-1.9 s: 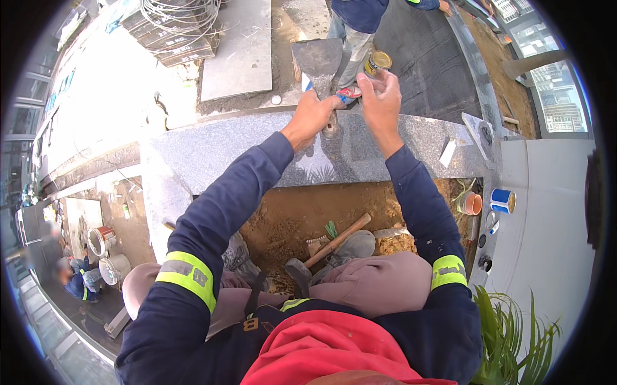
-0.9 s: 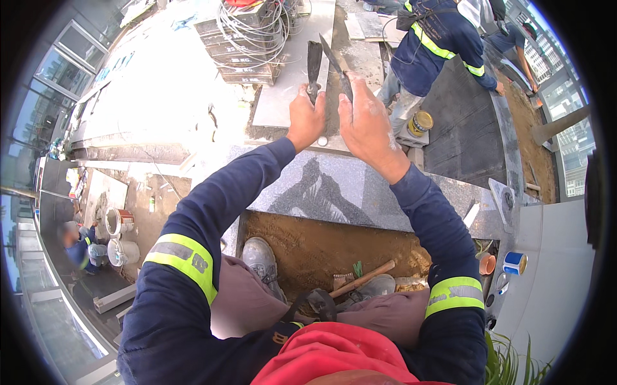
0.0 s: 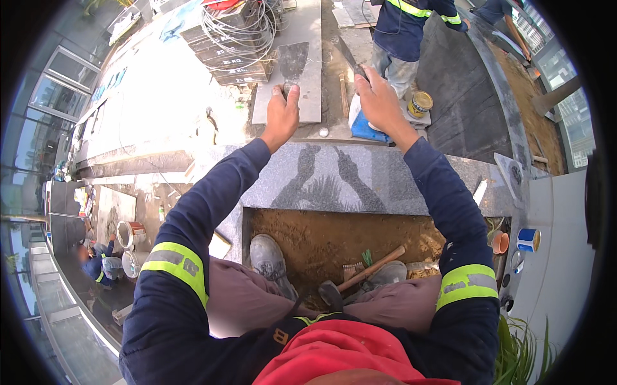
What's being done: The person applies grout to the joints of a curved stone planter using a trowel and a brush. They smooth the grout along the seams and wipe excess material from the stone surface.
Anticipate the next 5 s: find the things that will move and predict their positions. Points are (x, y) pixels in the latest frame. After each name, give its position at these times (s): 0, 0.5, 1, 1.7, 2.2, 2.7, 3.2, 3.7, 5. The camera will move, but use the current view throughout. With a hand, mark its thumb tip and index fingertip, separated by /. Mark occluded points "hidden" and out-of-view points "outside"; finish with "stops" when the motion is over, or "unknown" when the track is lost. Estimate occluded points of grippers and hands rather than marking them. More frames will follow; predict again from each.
wide metal putty knife: (291, 73) (295, 75) (294, 85) (402, 184) (400, 182) (401, 183) (401, 183) (408, 185) (400, 201)
narrow metal putty knife: (353, 63) (298, 73) (336, 74) (426, 205) (412, 193) (416, 179) (414, 175) (442, 191) (417, 181)
left hand: (296, 88)/(290, 92) (312, 87)/(312, 88) (311, 87)/(313, 104) (396, 195)/(384, 190) (393, 188)/(383, 181) (396, 188)/(386, 180) (395, 188)/(385, 180) (403, 196)/(393, 189) (407, 217)/(405, 232)
right hand: (357, 78)/(361, 69) (308, 90)/(305, 72) (342, 83)/(340, 74) (432, 216)/(433, 207) (420, 200)/(422, 194) (422, 187)/(424, 183) (421, 184)/(422, 182) (439, 196)/(442, 192) (421, 191)/(424, 186)

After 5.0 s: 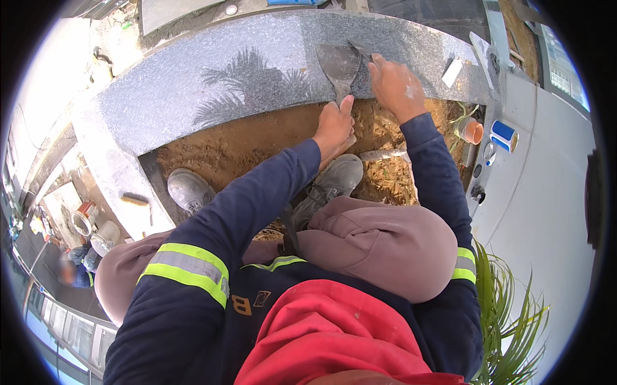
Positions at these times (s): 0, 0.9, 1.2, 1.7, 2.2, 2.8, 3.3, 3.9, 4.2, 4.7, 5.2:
wide metal putty knife: (340, 79) (344, 78) (346, 78) (342, 78) (345, 75) (348, 75) (345, 68) (346, 65) (346, 65) (347, 75) (369, 88)
narrow metal putty knife: (364, 53) (363, 71) (354, 82) (343, 65) (342, 77) (357, 93) (365, 80) (373, 82) (380, 68) (404, 68) (393, 97)
left hand: (353, 100)/(353, 119) (354, 96)/(353, 116) (355, 97)/(353, 117) (352, 97)/(351, 116) (354, 100)/(349, 117) (354, 97)/(351, 119) (350, 87)/(353, 106) (349, 87)/(350, 104) (351, 85)/(352, 104) (351, 103)/(350, 116) (370, 111)/(362, 116)
right hand: (372, 66)/(375, 59) (373, 78)/(377, 71) (365, 85)/(368, 72) (356, 82)/(357, 66) (353, 87)/(355, 72) (365, 105)/(368, 90) (372, 93)/(373, 77) (377, 95)/(383, 83) (383, 76)/(392, 71) (397, 70)/(405, 64) (395, 107)/(402, 95)

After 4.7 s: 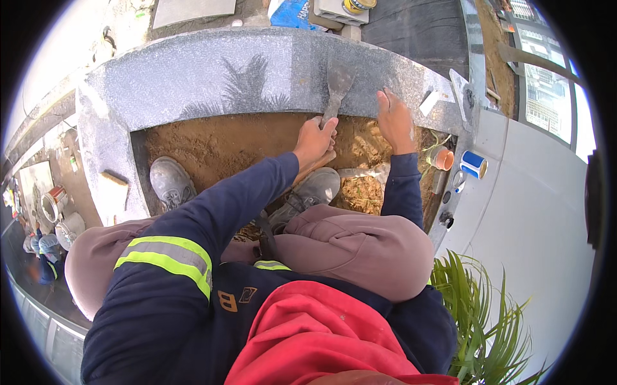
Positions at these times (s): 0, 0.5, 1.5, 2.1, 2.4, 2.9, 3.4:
wide metal putty knife: (336, 92) (354, 106) (349, 105) (352, 102) stops
narrow metal putty knife: (388, 90) (375, 114) (358, 85) (376, 93) (387, 99) (374, 103) (370, 106)
left hand: (337, 118)/(334, 131) (352, 126)/(344, 132) (348, 124)/(341, 130) stops
right hand: (381, 90)/(388, 87) (377, 122)/(383, 114) (361, 91)/(368, 89) (377, 104)/(385, 102) (383, 104)/(391, 102) (377, 111)/(383, 110) (374, 114)/(381, 115)

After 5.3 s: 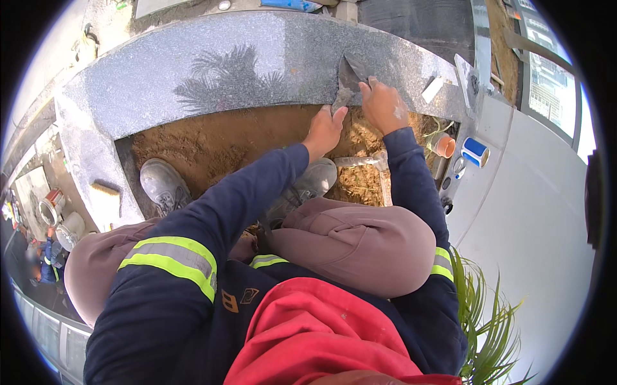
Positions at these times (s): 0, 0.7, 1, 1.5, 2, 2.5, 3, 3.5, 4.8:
wide metal putty knife: (347, 86) (351, 85) (350, 82) (349, 82) (354, 91) (375, 85) (362, 52) (381, 58) outside
narrow metal putty knife: (361, 76) (357, 99) (349, 94) (363, 68) (399, 81) (406, 80) (409, 90) (410, 68) (405, 6)
left hand: (343, 107)/(335, 115) (346, 105)/(338, 113) (345, 105)/(337, 112) (346, 107)/(336, 111) (354, 115)/(338, 108) (358, 115)/(344, 101) (362, 81)/(354, 71) (366, 81)/(358, 52) (313, 21)/outside
right hand: (364, 79)/(372, 81) (359, 104)/(368, 99) (355, 94)/(364, 87) (361, 85)/(370, 78) (388, 92)/(401, 79) (399, 97)/(411, 85) (414, 103)/(411, 92) (406, 80)/(401, 69) (405, 21)/(399, 8)

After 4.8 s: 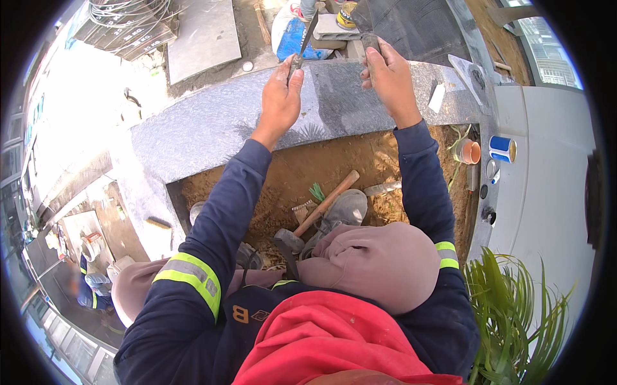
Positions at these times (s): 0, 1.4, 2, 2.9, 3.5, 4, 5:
wide metal putty knife: (304, 46) (224, 42) (236, 53) (255, 51) (299, 69) (288, 62) (298, 65)
narrow metal putty knife: (367, 33) (332, 112) (309, 128) (383, 89) (313, 92) (331, 71) (367, 101)
left hand: (303, 73)/(289, 56) (234, 34)/(229, 21) (241, 49)/(238, 38) (259, 58)/(265, 62) (307, 96)/(291, 74) (291, 86)/(285, 63) (282, 83)/(294, 60)
right hand: (370, 45)/(366, 37) (340, 120)/(342, 103) (317, 153)/(317, 132) (378, 103)/(385, 90) (309, 101)/(310, 79) (346, 82)/(338, 65) (372, 106)/(369, 90)

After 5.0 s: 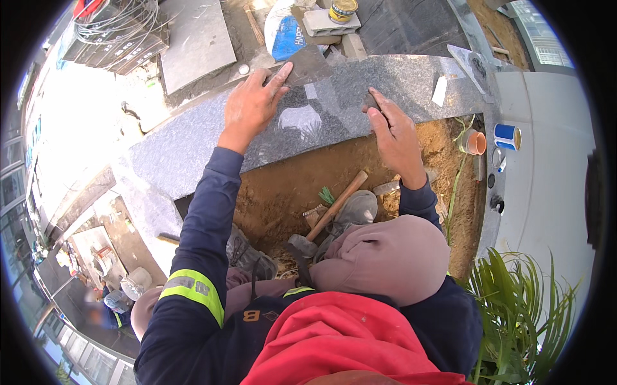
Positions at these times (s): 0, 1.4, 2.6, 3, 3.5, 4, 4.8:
wide metal putty knife: (297, 69) (216, 46) (418, 163) (413, 107) (429, 14) hidden hidden
narrow metal putty knife: (372, 103) (350, 132) (455, 227) (498, 251) (556, 289) hidden hidden
left hand: (282, 89)/(292, 65) (240, 59)/(230, 67) (437, 237)/(390, 226) (437, 159)/(375, 157) (461, 48)/(373, 47) unknown
right hand: (378, 109)/(373, 91) (355, 130)/(366, 145) (458, 226)/(438, 239) (445, 279)/(425, 283) (561, 289)/(545, 294) (516, 336)/(515, 336) (501, 361)/(497, 356)

